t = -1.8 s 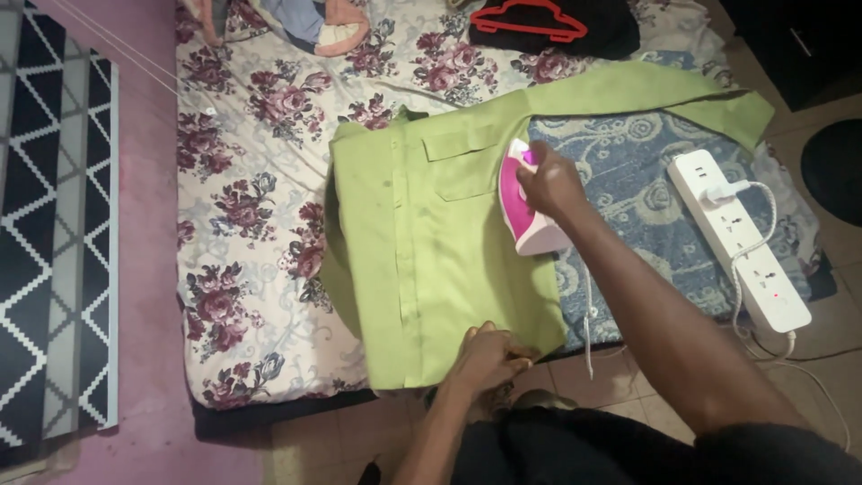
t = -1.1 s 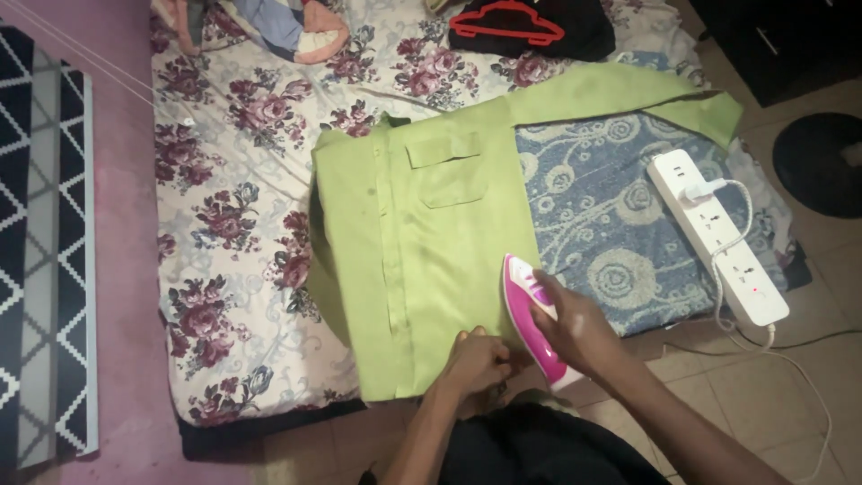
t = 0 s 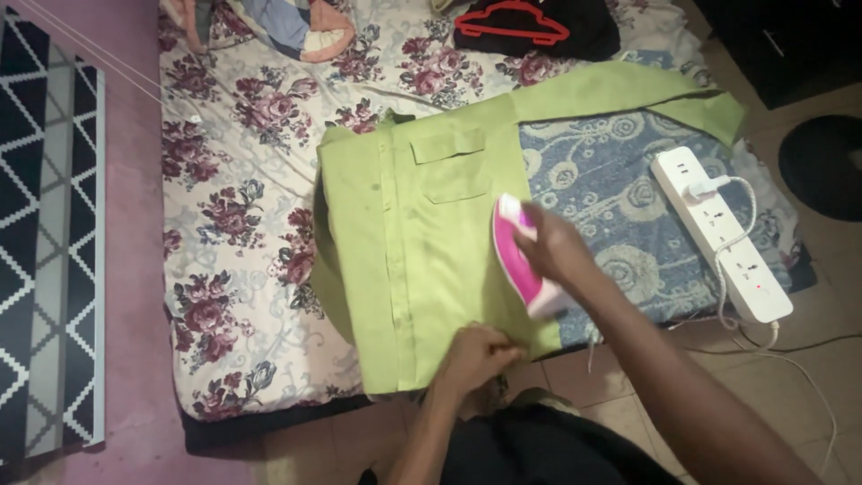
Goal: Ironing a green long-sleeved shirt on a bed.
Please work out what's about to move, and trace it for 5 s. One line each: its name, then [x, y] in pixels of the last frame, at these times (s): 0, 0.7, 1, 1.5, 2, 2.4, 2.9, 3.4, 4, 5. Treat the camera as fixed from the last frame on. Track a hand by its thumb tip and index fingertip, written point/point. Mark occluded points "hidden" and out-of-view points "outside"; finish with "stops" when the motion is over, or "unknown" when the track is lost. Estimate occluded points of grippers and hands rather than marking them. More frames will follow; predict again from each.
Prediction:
pink and white iron: [524, 256] [433, 195] [478, 180] [435, 182] [501, 171] [481, 232] [413, 231] [457, 320] [426, 221] [459, 280]
left hand: [522, 366]/[517, 359] [448, 311]/[403, 282] [444, 309]/[397, 282] [443, 309]/[398, 283] [441, 308]/[400, 283] [430, 312]/[392, 286] [421, 326]/[394, 294] [422, 330]/[399, 300] [422, 333]/[397, 301] [411, 335]/[396, 305]
right hand: [514, 233]/[522, 205] [415, 183]/[411, 163] [464, 171]/[455, 150] [418, 173]/[410, 158] [492, 158]/[484, 143] [474, 214]/[468, 185] [396, 200]/[408, 176] [445, 301]/[458, 269] [408, 194]/[417, 170] [450, 252]/[466, 226]

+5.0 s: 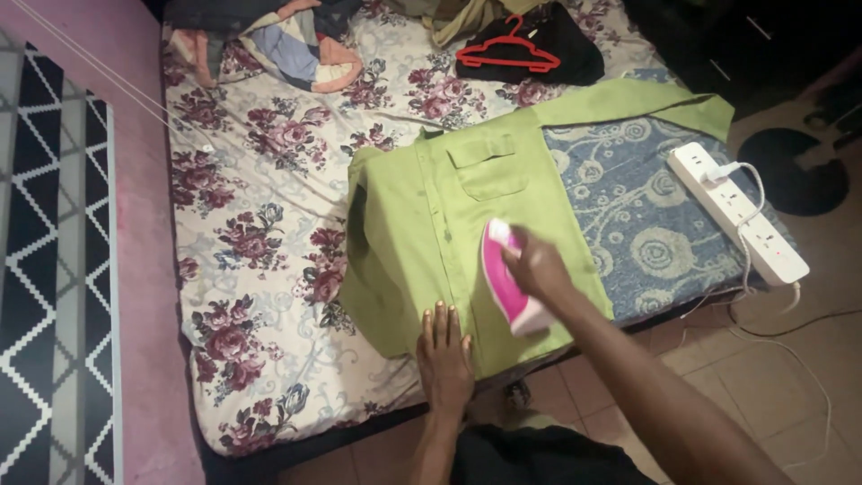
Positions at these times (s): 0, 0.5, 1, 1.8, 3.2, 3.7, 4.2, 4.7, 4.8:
pink and white iron: [512, 278] [570, 312] [563, 271] [626, 337] [682, 328] [703, 319] [692, 310] [590, 240] [577, 246]
green long-sleeved shirt: [465, 242] [465, 242] [465, 242] [465, 242] [484, 242] [467, 248] [459, 240] [482, 228] [485, 229]
left hand: [467, 337]/[449, 308] [467, 338]/[450, 309] [467, 340]/[449, 311] [463, 344]/[452, 314] [532, 259]/[522, 251] [563, 205]/[553, 212] [542, 180]/[544, 172] [500, 335]/[482, 344] [504, 331]/[486, 343]
right hand: [503, 250]/[512, 228] [562, 289]/[568, 264] [556, 241]/[568, 222] [625, 324]/[630, 289] [676, 316]/[669, 280] [705, 307]/[707, 281] [701, 303]/[699, 270] [600, 253]/[567, 244] [585, 258]/[551, 250]

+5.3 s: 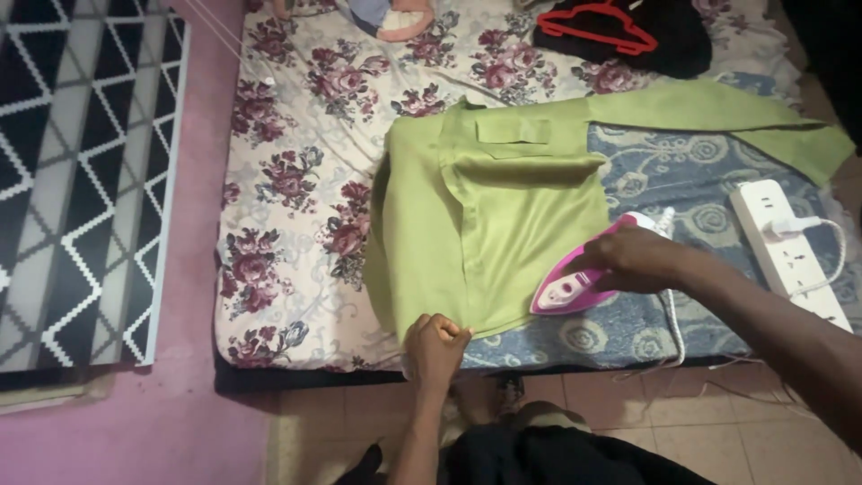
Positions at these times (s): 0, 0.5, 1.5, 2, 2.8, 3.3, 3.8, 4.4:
pink and white iron: [587, 269] [555, 282] [582, 266] [593, 262] [638, 271] [745, 296] [725, 296] [559, 286]
left hand: [470, 334]/[453, 338] [463, 333]/[446, 336] [465, 329]/[446, 334] [466, 329]/[446, 333] [465, 336]/[449, 336] [617, 285]/[608, 266] [531, 284]/[529, 273] [473, 327]/[444, 296]
right hand: [592, 291]/[559, 272] [549, 304]/[525, 289] [582, 285]/[558, 265] [593, 278]/[568, 267] [647, 284]/[622, 258] [761, 305]/[758, 267] [738, 315]/[726, 269] [557, 300]/[538, 286]

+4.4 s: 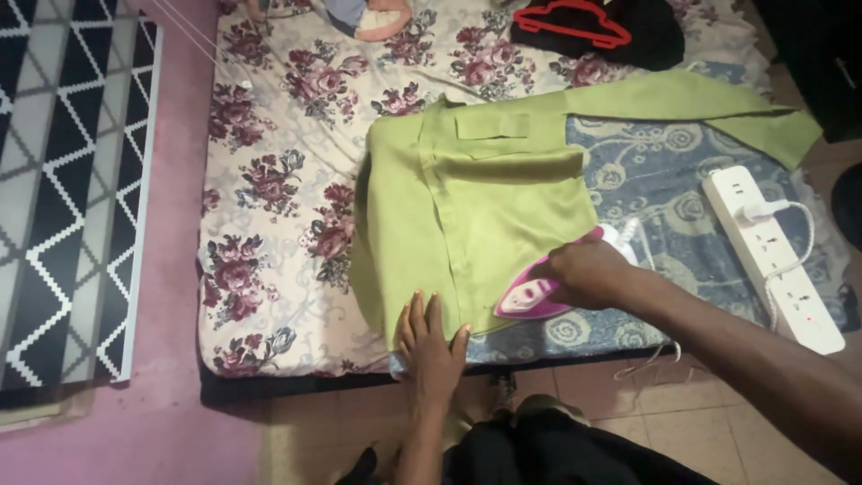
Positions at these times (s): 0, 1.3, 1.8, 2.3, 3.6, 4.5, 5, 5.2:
pink and white iron: [550, 282] [539, 261] [548, 288] [535, 292] [607, 283] [457, 305] [444, 241] [435, 215]
left hand: [466, 326]/[435, 297] [464, 329]/[434, 299] [465, 331]/[435, 300] [464, 332]/[433, 301] [464, 333]/[434, 302] [410, 306]/[395, 283] [414, 312]/[401, 287] [411, 311]/[402, 287]
right hand: [548, 296]/[528, 283] [533, 266]/[526, 239] [539, 301]/[521, 289] [531, 313]/[512, 286] [609, 300]/[590, 269] [452, 285]/[466, 252] [429, 213]/[446, 183] [418, 187]/[428, 155]

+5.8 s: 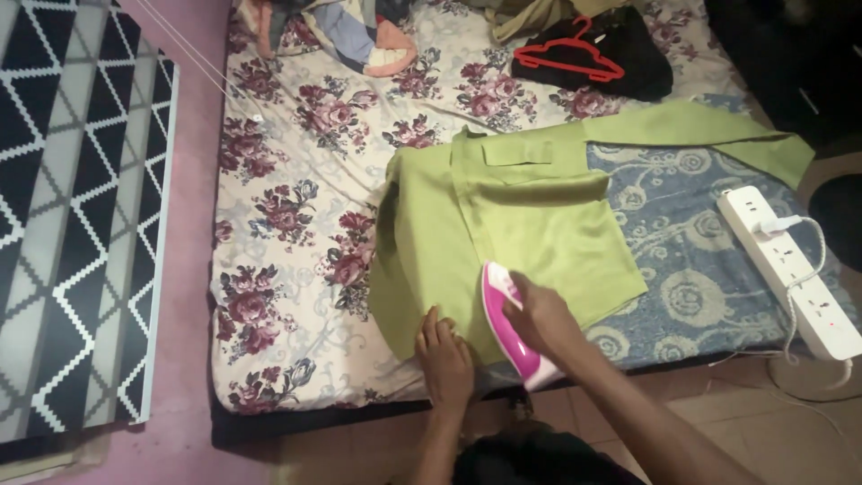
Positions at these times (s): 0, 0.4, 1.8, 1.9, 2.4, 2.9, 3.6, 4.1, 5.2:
pink and white iron: [516, 323] [573, 360] [512, 298] [517, 307] [478, 221] [512, 281] [483, 221] [508, 266] [480, 208]
left hand: [458, 334]/[451, 322] [507, 355]/[498, 348] [514, 383]/[513, 358] [515, 384]/[514, 359] [517, 378]/[515, 357] [514, 375]/[514, 358] [510, 377]/[512, 354] [509, 380]/[512, 354] [515, 372]/[516, 358]
right hand: [502, 300]/[512, 272] [565, 337]/[570, 307] [500, 279]/[504, 252] [506, 289]/[511, 256] [462, 194]/[467, 182] [495, 263]/[502, 237] [467, 197]/[476, 176] [492, 243]/[499, 218] [467, 183]/[472, 172]

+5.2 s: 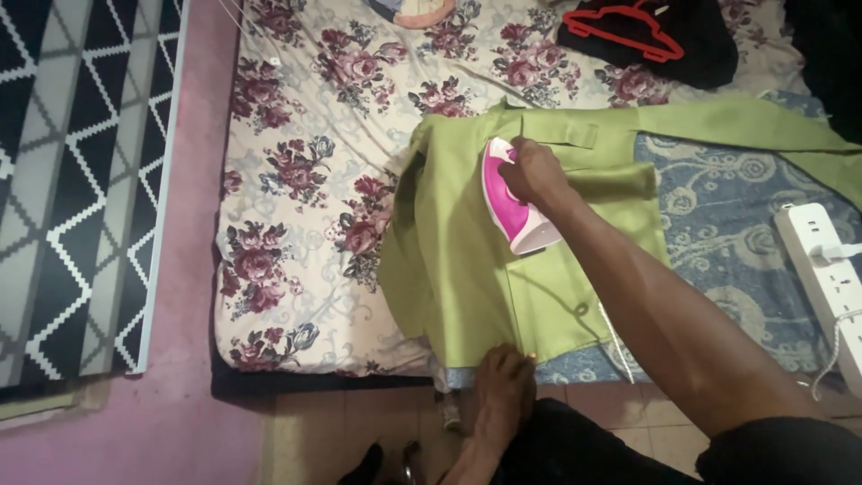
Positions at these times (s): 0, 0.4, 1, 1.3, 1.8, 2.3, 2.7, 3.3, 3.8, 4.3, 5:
pink and white iron: [515, 197] [539, 272] [545, 299] [524, 211] [558, 232] [527, 306] [514, 202] [569, 312] [703, 358] [752, 364] [714, 317]
green long-sleeved shirt: [528, 232] [528, 232] [528, 232] [528, 232] [528, 232] [528, 232] [528, 232] [528, 232] [549, 245] [562, 260] [560, 271]
left hand: [531, 377]/[534, 363] [527, 387]/[530, 364] [523, 386]/[526, 361] [524, 385]/[529, 361] [524, 381]/[527, 361] [524, 385]/[529, 364] [523, 380]/[530, 361] [526, 391]/[535, 364] [520, 373]/[515, 351] [506, 403]/[503, 398] [608, 368]/[583, 318]
right hand: [504, 168]/[511, 154] [526, 249]/[536, 219] [533, 278]/[541, 244] [511, 181]/[522, 160] [546, 206]/[555, 182] [516, 281]/[517, 246] [506, 171]/[516, 150] [560, 290]/[568, 255] [706, 335]/[712, 298] [765, 345]/[769, 312] [707, 299]/[711, 256]

